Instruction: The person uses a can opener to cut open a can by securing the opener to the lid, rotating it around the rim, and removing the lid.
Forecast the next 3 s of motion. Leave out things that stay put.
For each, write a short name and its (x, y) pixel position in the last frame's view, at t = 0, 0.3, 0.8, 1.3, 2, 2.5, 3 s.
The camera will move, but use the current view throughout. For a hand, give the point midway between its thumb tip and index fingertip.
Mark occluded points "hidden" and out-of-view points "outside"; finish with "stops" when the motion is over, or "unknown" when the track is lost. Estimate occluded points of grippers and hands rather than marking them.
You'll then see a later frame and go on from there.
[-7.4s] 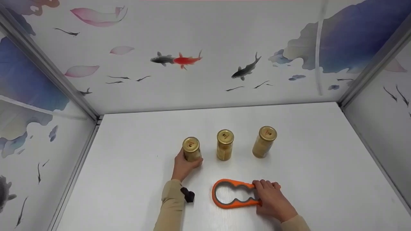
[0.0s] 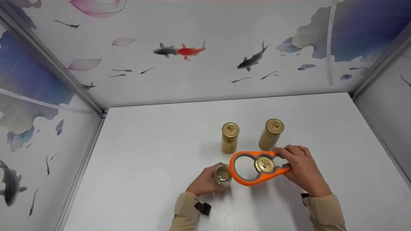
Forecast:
orange and gray jar opener: (260, 167) (269, 170) (273, 173) (271, 177) (270, 181) (266, 183) (261, 181)
glass jar with pale yellow contents: (222, 178) (216, 169) (204, 151) (203, 147) (198, 138) stops
gold metal jar lid: (265, 165) (272, 169) (275, 173) (273, 177) (273, 181) (269, 182) (264, 181)
left hand: (234, 179) (224, 172) (213, 154) (210, 150) (205, 141) (200, 138) (194, 144)
right hand: (279, 160) (287, 167) (289, 173) (287, 177) (289, 182) (285, 184) (279, 181)

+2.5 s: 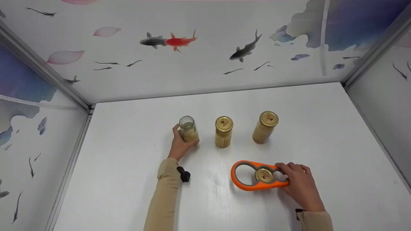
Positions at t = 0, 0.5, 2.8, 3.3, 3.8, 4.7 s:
orange and gray jar opener: (261, 176) (256, 174) (232, 177) (231, 175) (244, 164) (256, 163)
gold metal jar lid: (264, 175) (259, 174) (235, 175) (233, 177) (230, 178) (205, 161)
left hand: (193, 132) (187, 139) unknown
right hand: (279, 176) (274, 174) (250, 173) (249, 173) (263, 169) (275, 169)

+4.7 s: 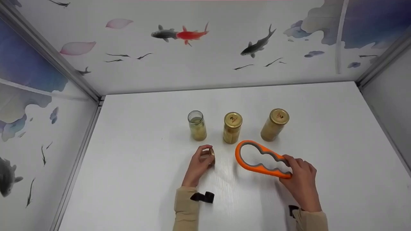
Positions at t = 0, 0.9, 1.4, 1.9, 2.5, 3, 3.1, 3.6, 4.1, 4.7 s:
orange and gray jar opener: (264, 160) (262, 161) (260, 160) (262, 162) (266, 163) (268, 164) (268, 164) (268, 164) (270, 162) (277, 155)
gold metal jar lid: (212, 156) (201, 152) hidden hidden (196, 153) stops
glass jar with yellow-orange contents: (231, 132) (231, 132) (231, 132) (231, 132) (231, 132) (231, 133) (231, 132) (231, 134) (231, 142) (232, 149)
gold metal jar lid: (233, 119) (233, 119) (233, 119) (233, 119) (233, 119) (233, 120) (233, 120) (232, 123) (232, 131) (234, 139)
left hand: (216, 152) (206, 151) (205, 154) (207, 151) (222, 143) (234, 131) (236, 130) (237, 134) (238, 141) (240, 147)
right hand: (284, 167) (283, 168) (281, 168) (283, 169) (288, 171) (289, 171) (289, 172) (288, 172) (291, 172) (298, 167)

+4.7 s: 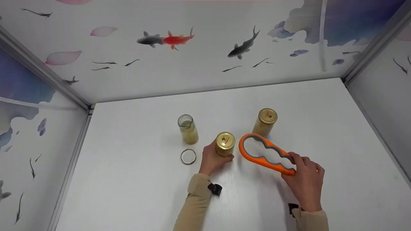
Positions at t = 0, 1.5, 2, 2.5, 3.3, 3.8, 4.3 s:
orange and gray jar opener: (268, 154) (236, 149) (235, 150) (236, 153) (238, 163) (238, 166) (247, 156)
glass jar with yellow-orange contents: (224, 151) (236, 165) (235, 167) (235, 169) (235, 171) (235, 172) (232, 161)
gold metal jar lid: (225, 141) (239, 149) (237, 150) (237, 153) (240, 162) (241, 163) (249, 155)
left hand: (232, 149) (244, 159) unknown
right hand: (289, 164) (259, 152) (262, 155) (268, 160) (268, 155) (267, 147) (279, 149)

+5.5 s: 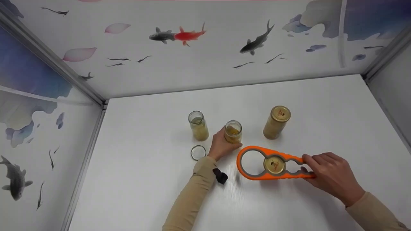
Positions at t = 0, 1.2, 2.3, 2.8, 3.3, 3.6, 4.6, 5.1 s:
orange and gray jar opener: (273, 164) (274, 178) (265, 172) (255, 168) (247, 169) (246, 170) (246, 171) (256, 167)
glass jar with yellow-orange contents: (233, 132) (235, 123) stops
gold metal jar lid: (274, 164) (275, 178) (265, 172) (255, 168) (247, 169) (246, 170) (245, 171) hidden
left hand: (241, 136) (237, 131) (245, 156) unknown
right hand: (305, 165) (302, 180) (293, 179) (281, 176) (272, 175) (272, 177) (275, 175) (283, 176)

